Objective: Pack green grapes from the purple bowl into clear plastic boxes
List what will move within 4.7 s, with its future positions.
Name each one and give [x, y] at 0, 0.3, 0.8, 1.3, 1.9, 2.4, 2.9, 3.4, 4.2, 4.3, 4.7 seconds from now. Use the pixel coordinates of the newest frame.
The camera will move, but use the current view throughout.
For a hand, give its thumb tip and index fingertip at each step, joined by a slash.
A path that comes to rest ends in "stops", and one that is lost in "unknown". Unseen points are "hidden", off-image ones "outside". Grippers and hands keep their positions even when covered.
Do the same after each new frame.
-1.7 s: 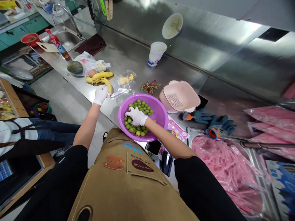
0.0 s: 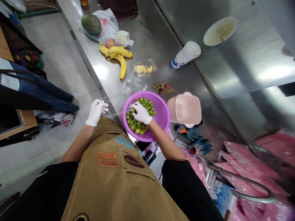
clear plastic box: [116, 106] [117, 106] [116, 106] [129, 113] [131, 111] [127, 109] [129, 109] [130, 112] [126, 113] [124, 111] [125, 110]
handful of green grapes: hidden [131, 115] [137, 114] [132, 110] [128, 111] [126, 109] [128, 110] [129, 112] hidden hidden hidden
handful of green grapes: hidden hidden hidden hidden hidden [141, 112] [141, 112] [157, 107] [130, 112] [129, 110] hidden
left hand: [105, 100]/[101, 104] [106, 101]/[102, 104] [105, 103]/[101, 103] [122, 106]/[121, 105] [119, 105]/[119, 106] [115, 103]/[115, 104] [117, 105]/[117, 105] [117, 105]/[117, 106] [112, 105]/[113, 105] stops
right hand: [133, 113]/[129, 109] [132, 121]/[127, 113] [136, 118]/[136, 114] [130, 114]/[126, 108] [144, 109]/[145, 91] [134, 112]/[142, 100] [135, 110]/[140, 105] [149, 104]/[151, 102] [138, 116]/[145, 109] [137, 115]/[143, 109] [136, 114]/[138, 112]

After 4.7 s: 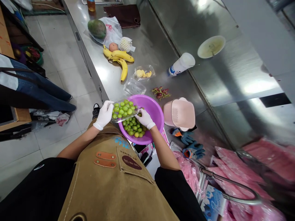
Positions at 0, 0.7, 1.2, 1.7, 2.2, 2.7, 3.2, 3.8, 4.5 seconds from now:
clear plastic box: [124, 110] [124, 112] [122, 110] [123, 111] [120, 111] [109, 113] [96, 115] [51, 133] outside
handful of green grapes: [139, 114] [138, 107] [130, 109] hidden hidden hidden hidden hidden hidden
left hand: [112, 104]/[114, 104] [113, 104]/[114, 105] [110, 101]/[110, 102] [113, 102]/[114, 102] [107, 103]/[109, 104] [97, 110]/[98, 108] [91, 119]/[85, 109] [39, 132]/[44, 130] outside
right hand: [134, 116]/[136, 114] [132, 107]/[132, 103] [139, 108]/[138, 104] [122, 111]/[123, 107] [113, 117]/[112, 112] [118, 109]/[119, 99] [97, 119]/[110, 103] [57, 126]/[61, 119] outside

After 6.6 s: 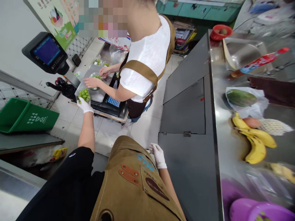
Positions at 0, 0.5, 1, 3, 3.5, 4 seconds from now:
clear plastic box: [83, 96] [95, 85] stops
left hand: [79, 97]/[77, 96] [90, 95]/[91, 96] [159, 153]/[154, 150] [246, 174]/[246, 166] unknown
right hand: [151, 143]/[151, 144] [162, 151]/[160, 151] outside [224, 203]/[224, 195] unknown

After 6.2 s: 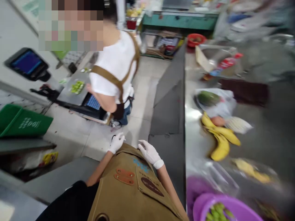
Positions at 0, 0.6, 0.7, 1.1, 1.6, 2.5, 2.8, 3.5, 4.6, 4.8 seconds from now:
purple bowl: [224, 213] [224, 213] [224, 213] [224, 213] outside outside outside outside hidden hidden
left hand: [122, 135]/[123, 133] [199, 169]/[200, 166] [201, 170]/[202, 167] [205, 175]/[204, 168] [204, 201]/[208, 192] [205, 200]/[203, 193] [203, 219]/[191, 203] outside [118, 157]/[117, 166] [86, 163]/[92, 167]
right hand: [138, 146]/[137, 142] outside outside outside outside outside unknown

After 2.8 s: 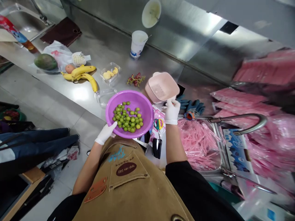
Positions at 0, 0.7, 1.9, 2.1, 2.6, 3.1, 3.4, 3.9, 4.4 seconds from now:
purple bowl: [130, 114] [156, 98] hidden hidden hidden hidden hidden hidden hidden
left hand: [118, 123]/[116, 123] [142, 109]/[139, 107] [27, 202]/[48, 198] outside outside outside unknown

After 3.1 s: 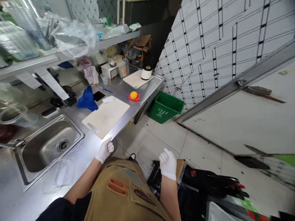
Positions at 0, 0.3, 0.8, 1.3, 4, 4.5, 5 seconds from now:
white cold room door: [258, 117] [258, 117] [258, 117] [258, 117] outside outside outside
left hand: [113, 136]/[106, 146] [159, 122]/[146, 127] [200, 117]/[185, 117] [242, 106]/[227, 108] [279, 117]/[263, 123] unknown
right hand: [164, 147]/[171, 158] [219, 138]/[224, 152] [265, 141]/[261, 154] outside [282, 140]/[274, 142] [243, 142]/[237, 139] [201, 152]/[194, 150]

